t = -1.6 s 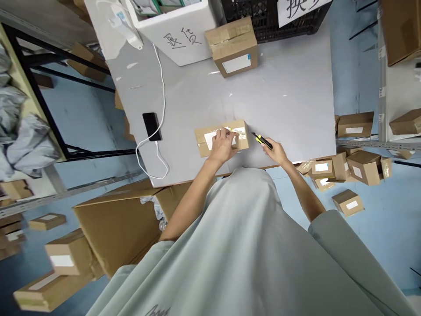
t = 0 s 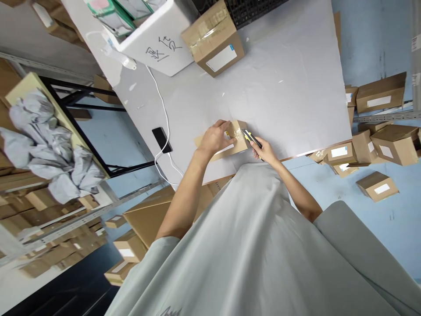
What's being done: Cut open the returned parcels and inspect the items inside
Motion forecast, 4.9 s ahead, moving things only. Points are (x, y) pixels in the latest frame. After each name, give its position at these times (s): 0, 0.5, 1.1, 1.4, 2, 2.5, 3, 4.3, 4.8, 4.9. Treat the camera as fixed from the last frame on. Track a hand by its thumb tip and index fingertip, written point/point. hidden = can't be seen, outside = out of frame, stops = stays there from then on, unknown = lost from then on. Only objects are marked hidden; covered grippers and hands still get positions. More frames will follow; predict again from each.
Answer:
long cardboard shipping box: (222, 140) (223, 139) (222, 141) (222, 141) (222, 142) (224, 144) (225, 144) (226, 143) (225, 152) (224, 149)
yellow and black utility knife: (253, 140) (252, 135) (251, 134) (253, 135) (253, 136) (259, 153) (263, 150) (257, 151) (201, 133) (198, 132)
left hand: (232, 140)/(232, 123) (232, 138)/(232, 120) (235, 137)/(231, 123) (236, 137)/(232, 123) (239, 138)/(234, 124) (238, 139)/(235, 126) (244, 151)/(239, 139) (223, 148)/(209, 136) (244, 167)/(244, 167) (245, 168)/(243, 162)
right hand: (248, 141)/(248, 142) (246, 137)/(247, 136) (245, 136)/(245, 134) (246, 138)/(246, 136) (250, 140)/(248, 138) (256, 157)/(254, 153) (258, 152)/(257, 150) (251, 146)/(252, 148) (206, 136)/(208, 138) (203, 136)/(206, 138)

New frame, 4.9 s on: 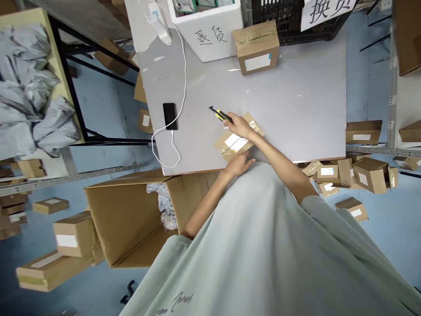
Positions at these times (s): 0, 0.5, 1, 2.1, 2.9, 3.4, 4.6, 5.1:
long cardboard shipping box: (239, 137) (239, 138) (235, 141) (234, 140) (235, 140) (235, 138) (237, 133) (234, 128)
yellow and black utility knife: (222, 115) (275, 133) (279, 142) (277, 141) (273, 151) (285, 143) (271, 142) (271, 142)
left hand: (254, 160)/(252, 155) (243, 154)/(240, 125) (244, 143)/(247, 128) (244, 139)/(245, 129) (246, 139)/(246, 129) (246, 133)/(247, 125) (214, 121)/(212, 118) (211, 122)/(213, 118)
right hand: (225, 120)/(227, 122) (266, 134)/(265, 138) (266, 145)/(266, 149) (262, 146)/(259, 143) (261, 157)/(257, 154) (280, 149)/(279, 144) (254, 132)/(258, 118) (256, 139)/(254, 132)

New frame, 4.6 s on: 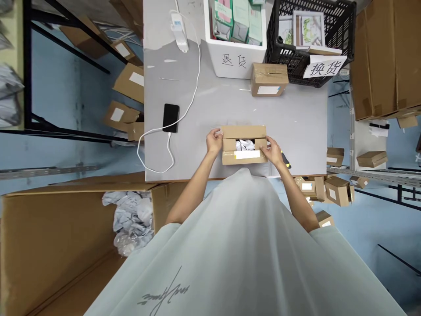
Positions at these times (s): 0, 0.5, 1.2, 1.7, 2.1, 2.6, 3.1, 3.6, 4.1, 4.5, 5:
left hand: (223, 132)/(220, 128) (223, 133)/(225, 129) (237, 161)/(236, 139) (236, 150)/(234, 145) (220, 149)/(221, 141) (235, 151)/(228, 139) (239, 147)/(238, 134) (236, 147)/(239, 134) (241, 149)/(241, 133) (245, 150)/(248, 139) (237, 149)/(238, 138)
right hand: (261, 146)/(264, 135) (262, 152)/(261, 146) (262, 156)/(258, 153) (255, 143)/(252, 139) (267, 142)/(263, 136) (270, 148)/(266, 144) (257, 143)/(255, 136) (255, 148)/(254, 139) (245, 151)/(254, 135) (249, 152)/(254, 135) (253, 149)/(256, 134)

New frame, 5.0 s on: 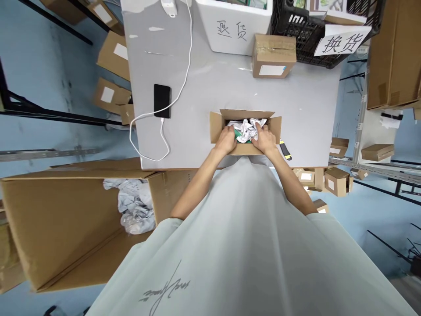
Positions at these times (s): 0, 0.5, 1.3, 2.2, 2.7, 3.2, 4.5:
long cardboard shipping box: (245, 133) (249, 137) (248, 136) (240, 134) (239, 138) (237, 139) (330, 130)
crumpled white packing paper: (248, 130) (249, 132) (247, 129) (244, 127) (318, 127) stops
green and pink product box: (237, 134) hidden hidden (236, 135) (219, 141) (197, 132) (306, 122)
left hand: (235, 139)/(237, 126) (237, 144)/(239, 133) (238, 140)/(240, 128) (231, 139)/(235, 125) (215, 150)/(210, 129) (189, 140)/(170, 127) (292, 120)/(283, 120)
right hand: (252, 139)/(256, 123) (254, 140)/(257, 124) (252, 136)/(256, 119) (250, 132)/(253, 125) (253, 138)/(251, 124) (255, 134)/(256, 122) (342, 152)/(341, 149)

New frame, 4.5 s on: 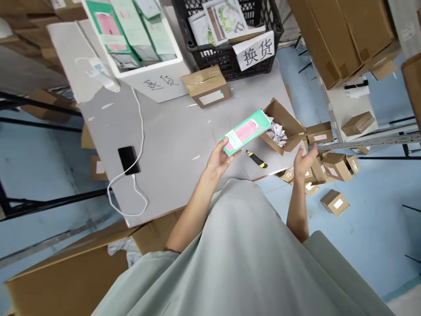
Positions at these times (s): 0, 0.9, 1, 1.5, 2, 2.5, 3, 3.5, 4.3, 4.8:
green and pink product box: (246, 133) (193, 173) (192, 178) (187, 182) (191, 170) (194, 166) (194, 168) (196, 166) (196, 177) (192, 179)
left hand: (229, 137)/(227, 138) (191, 197)/(192, 182) (187, 197)/(188, 181) (181, 183)/(171, 170) (184, 193)/(182, 173) (199, 190)/(194, 177) (186, 191)/(197, 178) (201, 189)/(188, 176) (193, 195)/(186, 180) (194, 197)/(185, 183)
right hand: (302, 144)/(305, 139) (184, 170)/(196, 147) (179, 175)/(190, 150) (181, 185)/(190, 165) (190, 177)/(198, 166) (191, 173)/(201, 161) (191, 175)/(195, 162) (194, 169)/(205, 157) (203, 163)/(208, 153) (211, 156)/(213, 150)

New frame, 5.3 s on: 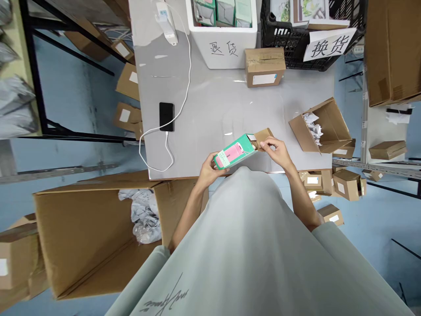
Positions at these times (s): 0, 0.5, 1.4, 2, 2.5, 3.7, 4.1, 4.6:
green and pink product box: (235, 153) (234, 154) (235, 158) (228, 156) (223, 143) (221, 148) stops
cream cylindrical bottle: hidden hidden hidden (259, 145) (265, 141) (247, 155) stops
left hand: (230, 169)/(222, 154) (227, 170)/(220, 155) (223, 173)/(222, 157) (218, 171)/(217, 156) (223, 151)/(210, 145) (236, 160)/(253, 161) (247, 169)/(246, 160) (234, 163)/(250, 162)
right hand: (261, 142)/(261, 151) (256, 148)/(252, 137) (255, 158)/(255, 149) (272, 143)/(278, 139) (284, 135)/(290, 133) (259, 135)/(249, 127) (257, 136)/(253, 126) (263, 130)/(246, 125)

